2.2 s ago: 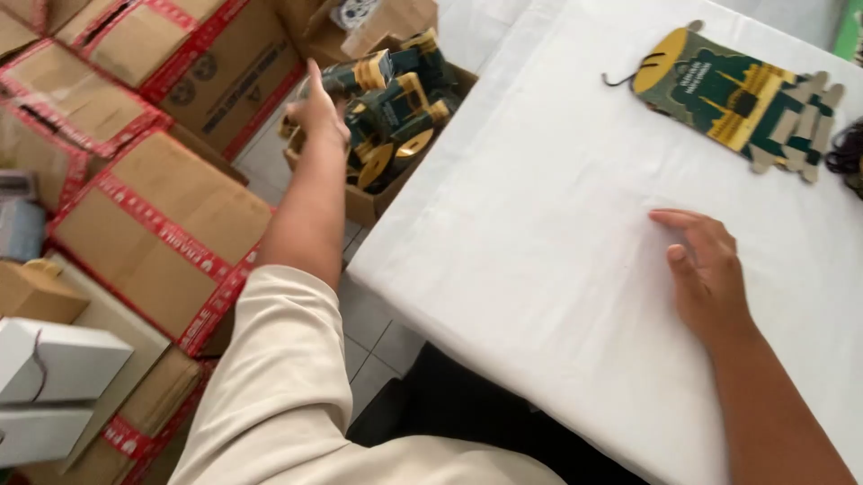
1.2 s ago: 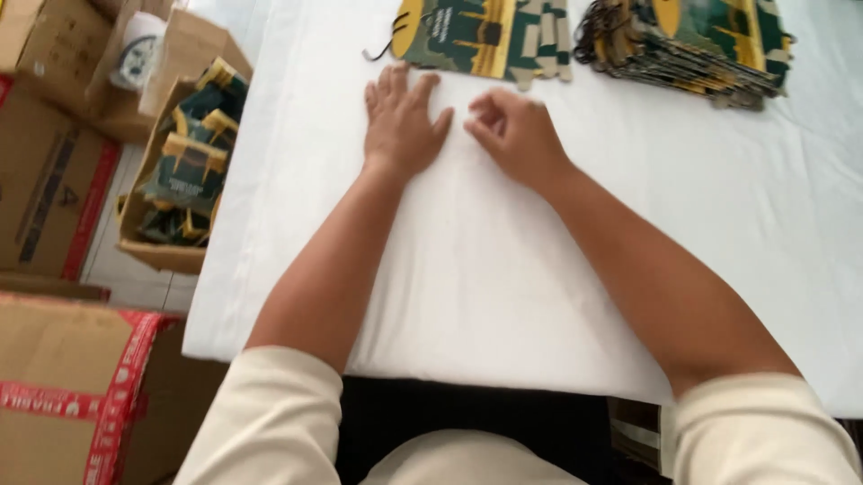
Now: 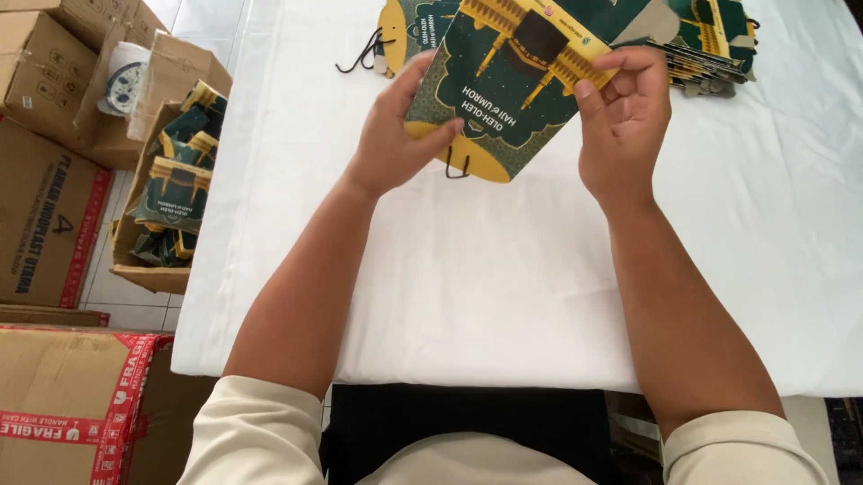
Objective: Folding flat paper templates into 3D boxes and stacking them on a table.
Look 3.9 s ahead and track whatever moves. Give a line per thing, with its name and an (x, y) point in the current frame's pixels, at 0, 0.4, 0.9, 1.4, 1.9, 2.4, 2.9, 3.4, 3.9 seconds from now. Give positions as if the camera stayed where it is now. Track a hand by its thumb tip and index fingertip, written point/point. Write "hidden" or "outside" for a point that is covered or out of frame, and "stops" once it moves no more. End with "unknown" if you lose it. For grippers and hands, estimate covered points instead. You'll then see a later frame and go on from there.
green and gold paper gift box: (519, 67) (496, 77) (499, 103) (492, 111) (486, 107) (506, 115) (501, 114) (494, 121) (495, 122)
left hand: (462, 118)/(443, 54) (458, 102)/(454, 69) (449, 117)/(454, 104) (446, 114)/(446, 95) (511, 122)/(491, 70) (541, 184)/(497, 77) (482, 124)/(479, 108) (459, 115)/(466, 105) (452, 108)/(456, 101)
right hand: (586, 79)/(601, 69) (553, 98)/(559, 78) (532, 108)/(555, 87) (511, 120)/(537, 136) (504, 141)/(515, 105) (541, 107)/(538, 80) (524, 125)/(513, 91) (526, 123)/(516, 100) (545, 115)/(527, 101)

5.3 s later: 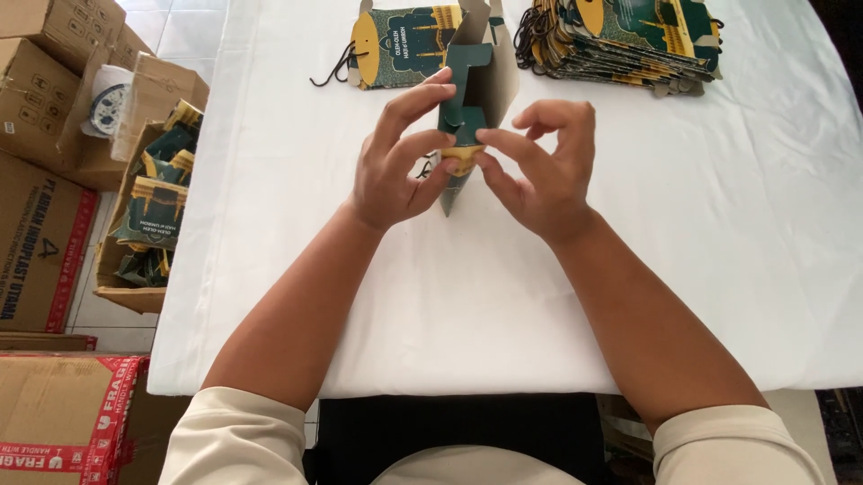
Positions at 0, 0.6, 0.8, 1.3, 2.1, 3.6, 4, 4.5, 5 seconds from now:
green and gold paper gift box: (469, 119) (466, 113) (453, 113) (492, 101) (472, 125) (477, 115) (480, 123) (486, 127) (484, 128)
left hand: (454, 157)/(450, 141) (440, 170)/(377, 61) (402, 111)/(392, 41) (456, 148)/(457, 115) (468, 166)/(442, 151) (438, 143)/(434, 112) (452, 148)/(437, 138) (466, 156)/(436, 156) (461, 160)/(427, 156)
right hand: (481, 146)/(483, 132) (469, 178)/(471, 130) (463, 153)/(495, 123) (520, 110)/(513, 87) (491, 150)/(499, 138) (517, 108)/(518, 101) (470, 147)/(483, 133) (491, 125)/(492, 129) (486, 140)/(495, 149)

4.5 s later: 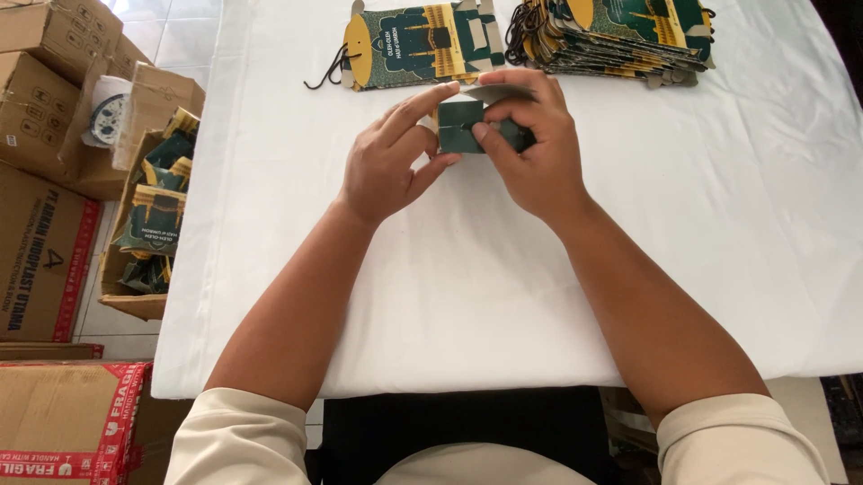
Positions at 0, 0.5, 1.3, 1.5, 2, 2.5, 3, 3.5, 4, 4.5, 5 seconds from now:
green and gold paper gift box: (475, 124) (473, 125) (459, 114) (457, 116) (452, 132) (451, 120) (455, 103) (456, 97) (447, 110) (467, 133) (469, 134)
left hand: (456, 153)/(427, 155) (451, 157)/(419, 155) (439, 137)/(455, 110) (453, 145)/(469, 110) (467, 145)/(460, 152) (453, 123)/(442, 141) (429, 128)/(412, 97) (449, 164)/(426, 86) (486, 165)/(449, 93) (467, 177)/(454, 141) (475, 189)/(450, 137)
right hand: (480, 122)/(481, 125) (476, 136)/(485, 145) (491, 122)/(491, 107) (487, 118)/(483, 110) (471, 130)/(459, 115) (465, 140)/(467, 117) (486, 125)/(497, 90) (453, 164)/(489, 85) (464, 136)/(473, 100) (492, 125)/(481, 92) (469, 136)/(484, 104)

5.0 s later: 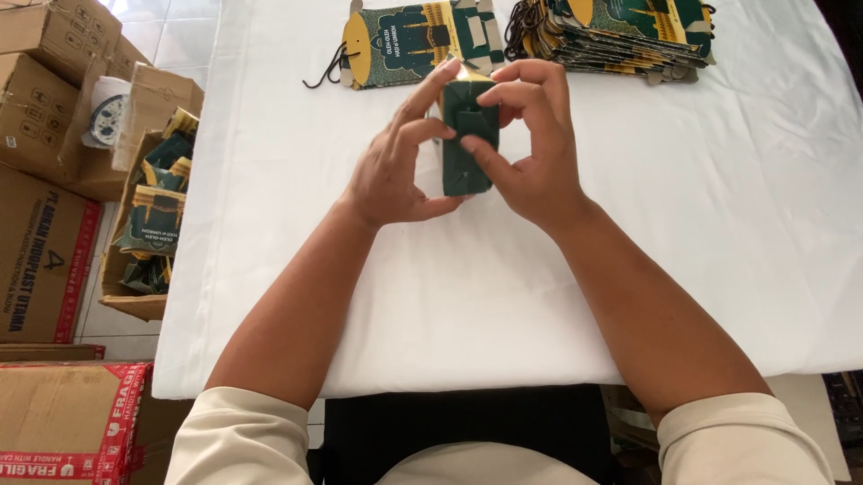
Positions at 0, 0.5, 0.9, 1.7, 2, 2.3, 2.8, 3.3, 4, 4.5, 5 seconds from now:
green and gold paper gift box: (468, 132) (466, 131) (471, 135) (458, 126) (460, 136) (460, 132) (443, 46) (472, 94) (454, 130) (454, 131) (462, 128)
left hand: (475, 187)/(449, 135) (475, 184)/(441, 132) (477, 186)/(449, 140) (448, 168)/(422, 110) (447, 179)/(426, 127) (461, 167)/(423, 118) (424, 103)/(386, 73) (432, 117)/(396, 60) (462, 159)/(423, 87) (466, 185)/(433, 84) (472, 175)/(434, 89)
right hand: (469, 134)/(484, 102) (472, 130)/(483, 95) (482, 119)/(490, 100) (475, 151)/(495, 75) (477, 173)/(489, 110) (480, 164)/(490, 110) (522, 86)/(611, 27) (499, 108)/(512, 69) (526, 116)/(549, 36) (492, 139)/(483, 146) (578, 84)/(576, 83)

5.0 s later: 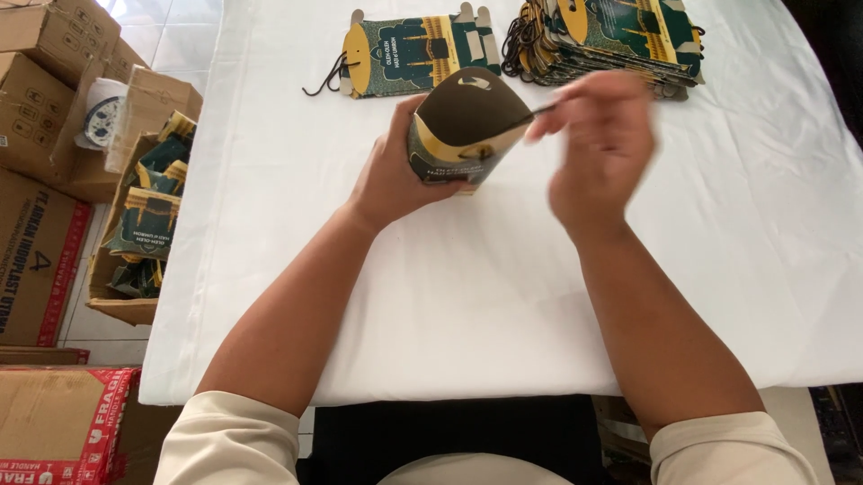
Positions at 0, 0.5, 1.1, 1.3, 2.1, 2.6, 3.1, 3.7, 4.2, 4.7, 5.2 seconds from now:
green and gold paper gift box: (461, 139) (460, 141) (453, 140) (453, 141) (451, 141) (445, 135) (454, 121) (465, 140) (462, 147) (463, 146) (475, 128)
left hand: (469, 185)/(434, 101) (471, 192)/(439, 109) (449, 156)/(429, 115) (424, 132)/(428, 107) (424, 126)/(409, 115) (442, 141)/(426, 96) (423, 150)/(434, 96) (430, 125)/(444, 117) (447, 130)/(439, 136) (433, 118)/(440, 137) (420, 176)/(429, 121)
right hand: (574, 99)/(573, 99) (499, 126)/(479, 111) (490, 131)/(487, 108) (486, 132)/(481, 108) (492, 131)/(496, 105) (462, 165)/(486, 95) (493, 128)/(555, 56) (499, 120)/(493, 112) (477, 127)/(484, 133) (485, 120)/(490, 129) (519, 106)/(527, 118)

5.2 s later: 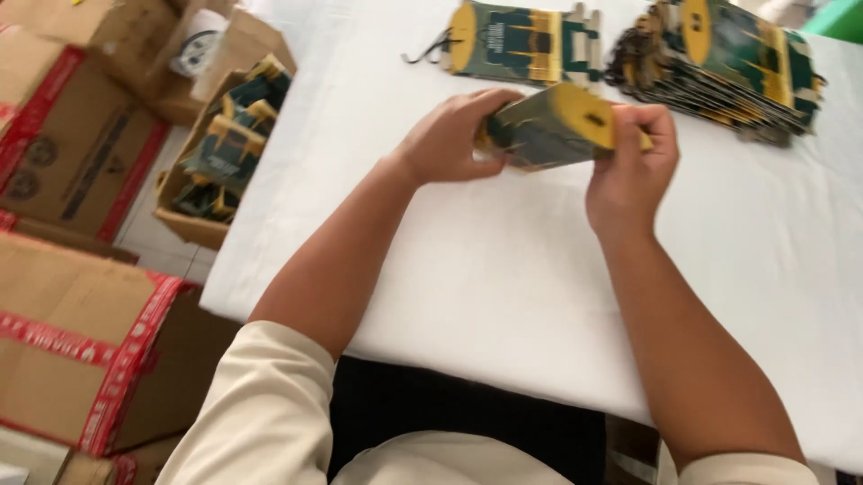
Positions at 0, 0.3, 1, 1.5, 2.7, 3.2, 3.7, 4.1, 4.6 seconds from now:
green and gold paper gift box: (556, 128) (396, 55) (244, 117) stops
green and gold paper gift box: (519, 43) (519, 43) (519, 43) (519, 43) (533, 47) (551, 97) (544, 118) (564, 128) (565, 121)
left hand: (502, 157)/(527, 106) (354, 92)/(324, 51) (130, 94)/(152, 120) (354, 78)/(339, 47) (469, 128)/(483, 125) (501, 104)/(487, 63) (510, 127)/(500, 114) (531, 136)/(521, 116) (581, 163)/(523, 72)
right hand: (622, 110)/(626, 124) (571, 148)/(546, 124) (486, 188)/(477, 191) (482, 187)/(478, 187) (574, 35)/(579, 54) (597, 115)/(608, 102) (599, 117)/(605, 104) (587, 136)/(611, 153) (566, 147)/(590, 161)

